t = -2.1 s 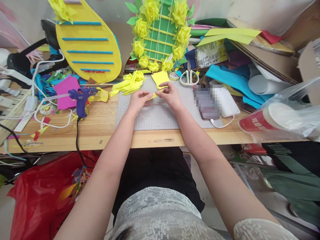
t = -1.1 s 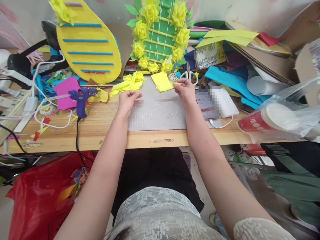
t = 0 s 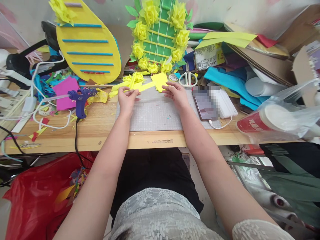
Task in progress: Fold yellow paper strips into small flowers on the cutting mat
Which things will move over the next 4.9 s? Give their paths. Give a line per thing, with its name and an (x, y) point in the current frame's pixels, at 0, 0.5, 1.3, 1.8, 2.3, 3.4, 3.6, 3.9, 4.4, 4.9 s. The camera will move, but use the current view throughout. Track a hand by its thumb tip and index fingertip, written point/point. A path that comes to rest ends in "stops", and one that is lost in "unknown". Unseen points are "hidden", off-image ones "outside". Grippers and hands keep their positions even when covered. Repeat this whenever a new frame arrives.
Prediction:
folded yellow paper strip: (145, 87) (123, 86) hidden hidden hidden hidden hidden hidden hidden hidden
thin yellow paper strip: hidden (162, 87) (152, 98) (153, 99) (154, 99) (154, 98) (155, 98) (153, 98) (156, 98) (154, 99)
left hand: (137, 91)/(129, 88) (121, 91)/(112, 85) (140, 102)/(143, 86) (145, 102)/(146, 93) (144, 98)/(142, 89) (146, 95)/(148, 98) (149, 98)/(149, 97) (154, 99)/(149, 96) (154, 100)/(149, 97) (149, 100)/(149, 97)
right hand: (164, 85)/(165, 85) (158, 97)/(158, 90) (158, 93)/(160, 100) (162, 102)/(162, 99) (162, 98)/(162, 93) (163, 97)/(161, 92) (162, 97)/(161, 93) (158, 97)/(160, 94) (166, 98)/(163, 95) (159, 99)/(155, 96)

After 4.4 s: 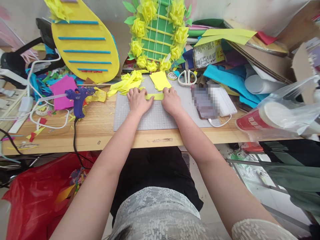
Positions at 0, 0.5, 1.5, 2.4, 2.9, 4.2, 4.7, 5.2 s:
thin yellow paper strip: (155, 97) (153, 97) (151, 97) (147, 98) (151, 97) (151, 98) (153, 96) (151, 99)
left hand: (153, 98)/(148, 96) (148, 99)/(148, 95) (140, 98)/(146, 92) (148, 101)/(147, 91) (149, 94)/(152, 101) (149, 93)/(150, 102) (148, 94)/(146, 95) (144, 94)/(144, 92)
right hand: (166, 97)/(162, 93) (158, 97)/(154, 94) (158, 98)/(151, 92) (151, 95)/(146, 95) (152, 94)/(146, 93) (154, 93)/(150, 93) (151, 96)/(150, 92) (158, 94)/(154, 97)

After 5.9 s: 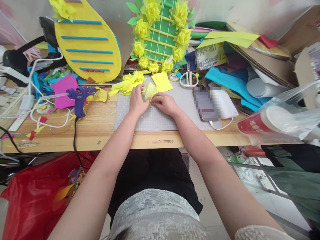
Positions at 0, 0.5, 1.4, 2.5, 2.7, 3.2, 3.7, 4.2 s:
left hand: (147, 100)/(145, 87) (147, 104)/(147, 96) (148, 104)/(148, 101) (150, 102)/(150, 101) (152, 101)/(151, 101) (141, 104)/(148, 97) (148, 109)/(154, 100) (151, 103)/(152, 103)
right hand: (153, 103)/(150, 104) (154, 100)/(150, 98) (155, 100)/(153, 98) (162, 99)/(157, 96) (156, 100)/(153, 98) (160, 99)/(156, 93) (157, 98)/(157, 89) (156, 96)/(159, 87)

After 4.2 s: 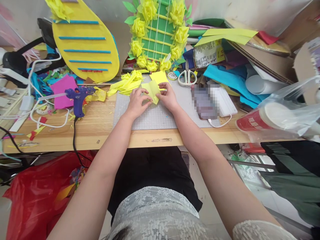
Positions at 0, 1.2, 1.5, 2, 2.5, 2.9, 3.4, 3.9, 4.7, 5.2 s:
left hand: (150, 102)/(151, 102) (149, 101)/(151, 97) (149, 101)/(151, 102) (149, 102)/(151, 102) (153, 104)/(151, 102) (154, 104)/(151, 102) (150, 102)/(151, 102) (147, 101)/(150, 101) (148, 99)/(150, 92) (143, 98)/(145, 89)
right hand: (155, 95)/(158, 86) (156, 102)/(153, 99) (155, 102)/(153, 102) (155, 104)/(153, 101) (156, 107)/(153, 102) (161, 102)/(156, 98) (157, 102)/(153, 98) (154, 103)/(151, 99) (158, 102)/(152, 97) (156, 95)/(153, 88)

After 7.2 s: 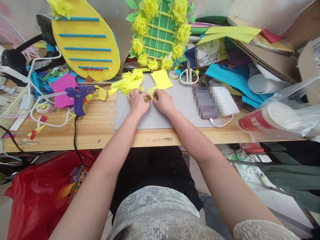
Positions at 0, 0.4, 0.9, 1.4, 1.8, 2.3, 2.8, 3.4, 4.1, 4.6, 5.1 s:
left hand: (148, 99)/(150, 99) (149, 99)/(150, 99) (140, 101)/(147, 94) (148, 102)/(151, 102) (149, 100)/(153, 94) (149, 97)/(150, 89) (150, 99)/(149, 91) (150, 99)/(150, 92) (150, 104)/(150, 99) (149, 104)/(148, 98) (149, 104)/(150, 100)
right hand: (155, 98)/(153, 97) (157, 99)/(154, 97) (160, 99)/(156, 95) (159, 98)/(154, 93) (156, 102)/(151, 94) (153, 100)/(153, 90) (154, 100)/(151, 91) (158, 97)/(153, 92) (156, 103)/(154, 103) (155, 100)/(153, 96) (156, 100)/(153, 99)

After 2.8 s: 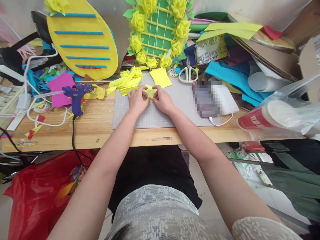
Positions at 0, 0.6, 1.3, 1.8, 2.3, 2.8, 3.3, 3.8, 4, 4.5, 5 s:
left hand: (148, 98)/(148, 90) (149, 98)/(148, 91) (149, 103)/(149, 98) (148, 103)/(147, 97) (148, 103)/(149, 99) (151, 100)/(150, 99) (151, 101)/(150, 99) (151, 101)/(150, 99) (151, 103)/(150, 100) (149, 104)/(149, 99) (145, 98)/(147, 94)
right hand: (153, 99)/(150, 90) (156, 96)/(152, 91) (155, 102)/(153, 102) (154, 99)/(151, 94) (154, 99)/(152, 98) (154, 98)/(151, 98) (156, 98)/(151, 96) (155, 99)/(152, 95) (157, 98)/(153, 95) (159, 97)/(154, 93) (153, 100)/(150, 98)

